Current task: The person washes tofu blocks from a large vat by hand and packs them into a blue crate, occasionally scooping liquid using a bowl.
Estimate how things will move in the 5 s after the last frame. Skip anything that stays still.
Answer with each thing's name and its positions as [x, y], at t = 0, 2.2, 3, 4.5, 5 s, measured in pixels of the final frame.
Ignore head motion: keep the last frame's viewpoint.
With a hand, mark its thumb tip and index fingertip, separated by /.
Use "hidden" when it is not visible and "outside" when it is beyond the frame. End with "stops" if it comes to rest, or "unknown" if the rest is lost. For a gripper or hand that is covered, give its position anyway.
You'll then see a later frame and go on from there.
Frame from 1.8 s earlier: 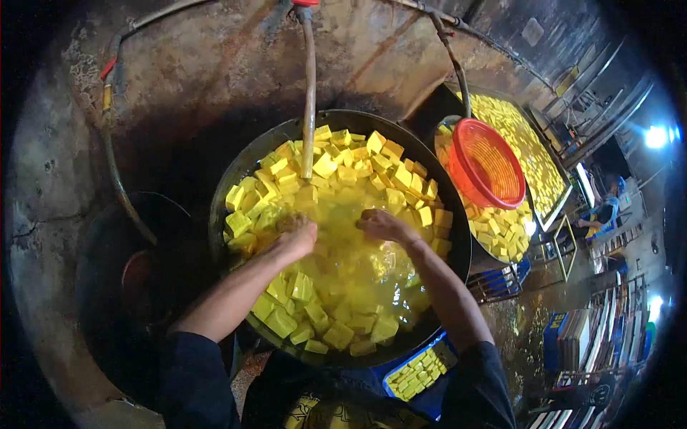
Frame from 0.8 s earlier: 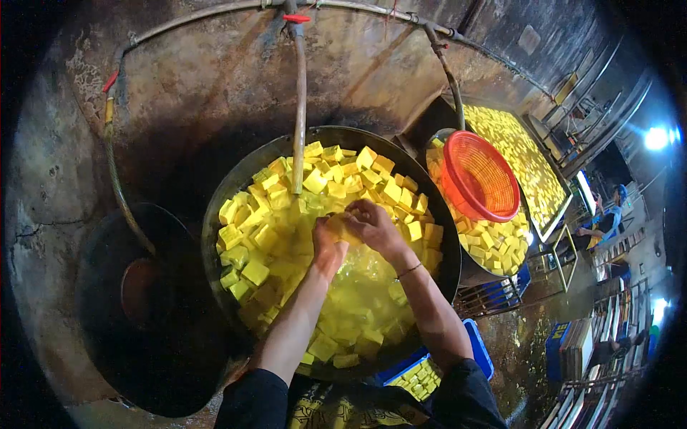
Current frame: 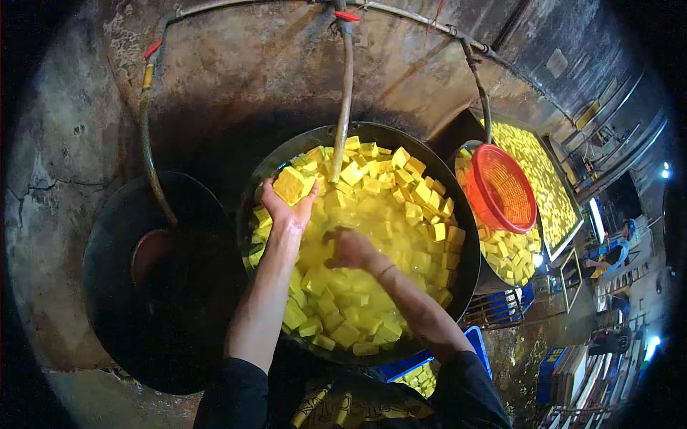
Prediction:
stack of yellow tofu blocks: hidden hidden hidden [370, 215] [318, 188]
left hand: [271, 176]/[288, 165] [395, 340]/[407, 325] [357, 276]/[358, 271] [353, 204]/[369, 196] [298, 176]/[314, 168]
right hand: [327, 260]/[331, 244] [487, 318]/[491, 316] [390, 253]/[393, 248] [390, 226]/[399, 207] [397, 295]/[388, 283]

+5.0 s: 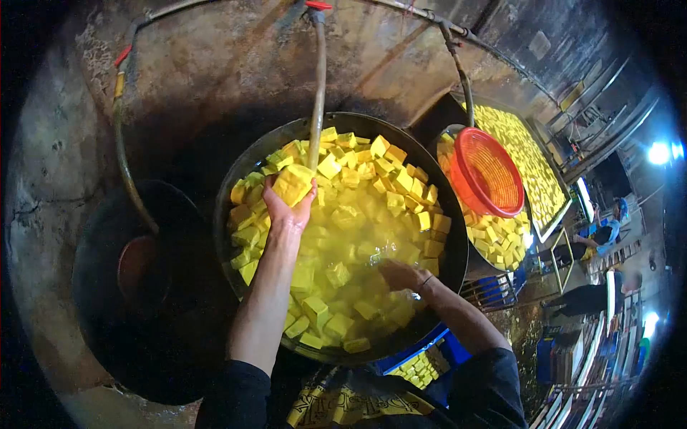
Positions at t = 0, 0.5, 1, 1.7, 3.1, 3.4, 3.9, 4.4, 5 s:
brown plastic bowl: [144, 270] [144, 270] [144, 270] [144, 270] [144, 270] [144, 270] [136, 286] [166, 312] [152, 369]
stack of yellow tofu blocks: [293, 184] [303, 194] [339, 217] [510, 320] hidden hidden hidden hidden hidden
left hand: [272, 173]/[287, 164] [280, 185]/[296, 173] [320, 202]/[335, 196] [508, 282]/[511, 286] [153, 403]/[139, 401] [119, 371]/[101, 370] [113, 370]/[97, 365] [110, 370]/[99, 365] [120, 388]/[105, 384]
right hand: [385, 288]/[375, 276] [334, 277]/[341, 269] [381, 249]/[377, 241] [517, 340]/[513, 300] [213, 380]/[214, 363] [145, 290]/[167, 280] [152, 287]/[138, 270] [184, 317]/[178, 300] [215, 427]/[210, 413]

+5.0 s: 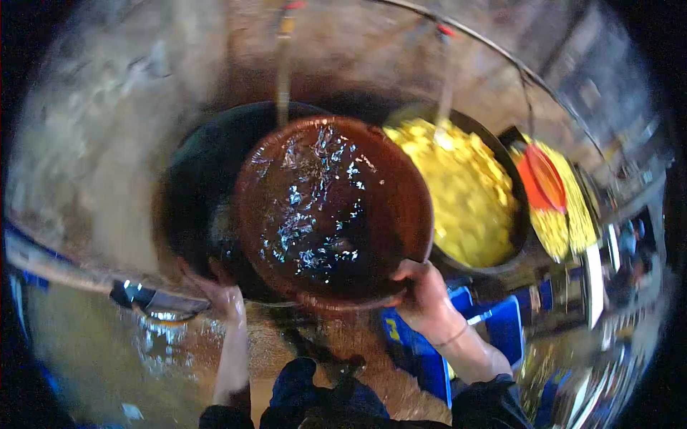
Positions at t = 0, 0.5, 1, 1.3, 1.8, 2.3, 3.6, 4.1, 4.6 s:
brown plastic bowl: [335, 212] [525, 336] [472, 366] [474, 363] [485, 354] [526, 356] hidden [276, 213] [276, 213]
small yellow tofu scrap: hidden hidden hidden hidden hidden hidden [471, 323] [501, 317] hidden
left hand: [217, 261]/[187, 258] [483, 342]/[484, 328] unknown
right hand: [395, 274]/[390, 261] [536, 374]/[536, 364] [489, 383]/[489, 379] [501, 372]/[503, 366] [505, 360]/[516, 342] [524, 368]/[542, 361] [468, 326]/[474, 324] [498, 314]/[500, 317] [530, 242]/[538, 241]

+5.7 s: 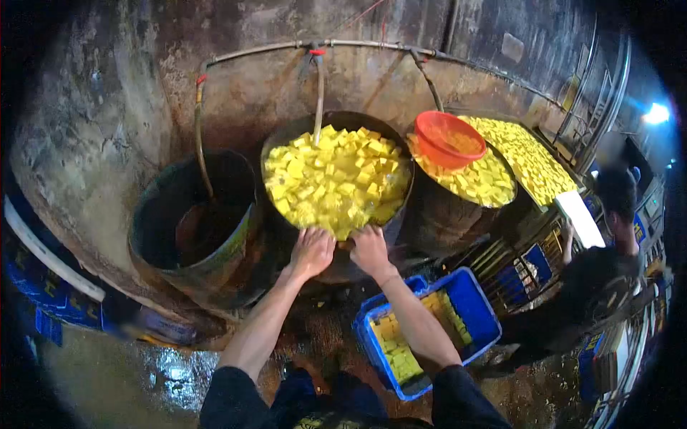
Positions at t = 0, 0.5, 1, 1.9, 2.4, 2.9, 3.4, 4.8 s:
stack of yellow tofu blocks: hidden hidden hidden [333, 163] [337, 148] [325, 140] [302, 137] [423, 300]
left hand: [333, 235]/[326, 237] [329, 212]/[323, 214] [322, 207]/[331, 197] [329, 167]/[335, 160] [332, 145]/[340, 146] [313, 137]/[323, 131] [291, 132]/[298, 128] [454, 200]/[445, 199]
right hand: [342, 241]/[351, 238] [343, 225]/[351, 224] [336, 196]/[335, 180] [342, 156]/[348, 155] [341, 138]/[343, 141] [351, 167]/[357, 161] [313, 169]/[324, 165] [424, 294]/[420, 293]

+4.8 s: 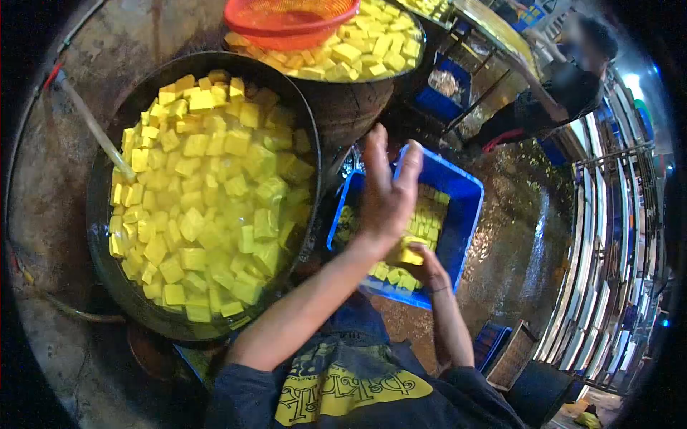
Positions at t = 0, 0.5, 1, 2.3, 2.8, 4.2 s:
stack of yellow tofu blocks: [412, 251] [379, 246] hidden hidden hidden hidden
stack of yellow tofu blocks: hidden hidden [228, 220] [173, 170] [111, 204] [185, 178]
left hand: [411, 148]/[375, 130] [248, 187]/[233, 166] [230, 233]/[222, 211] [161, 168]/[171, 151] [100, 212]/[97, 197] [177, 158]/[188, 148]
right hand: [410, 246]/[400, 239] [372, 251]/[377, 243] [270, 204]/[259, 194] [151, 174]/[153, 153] [196, 229]/[190, 218] [171, 182]/[167, 123]

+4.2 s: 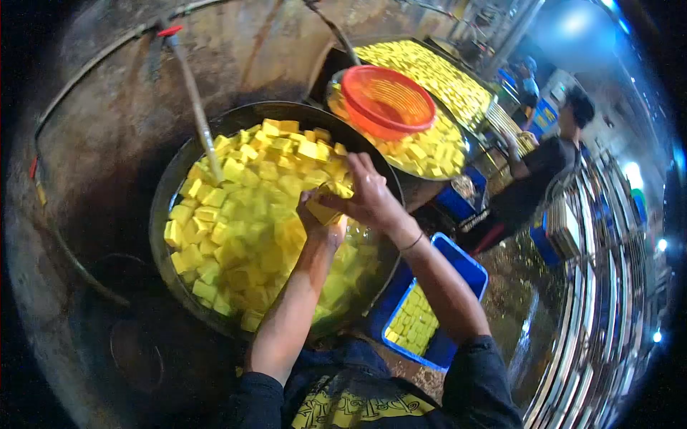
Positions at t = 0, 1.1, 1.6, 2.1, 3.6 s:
stack of yellow tofu blocks: [325, 205] [413, 351] hidden hidden hidden
stack of yellow tofu blocks: hidden hidden hidden [299, 233] [216, 195]
left hand: [310, 187]/[323, 184] [391, 217]/[374, 195] [320, 293]/[320, 280] [297, 238]/[289, 228] [199, 194]/[207, 179]
right hand: [330, 203]/[340, 160] [400, 339]/[407, 329] [346, 265]/[332, 258] [295, 200]/[301, 197] [288, 233]/[293, 220]

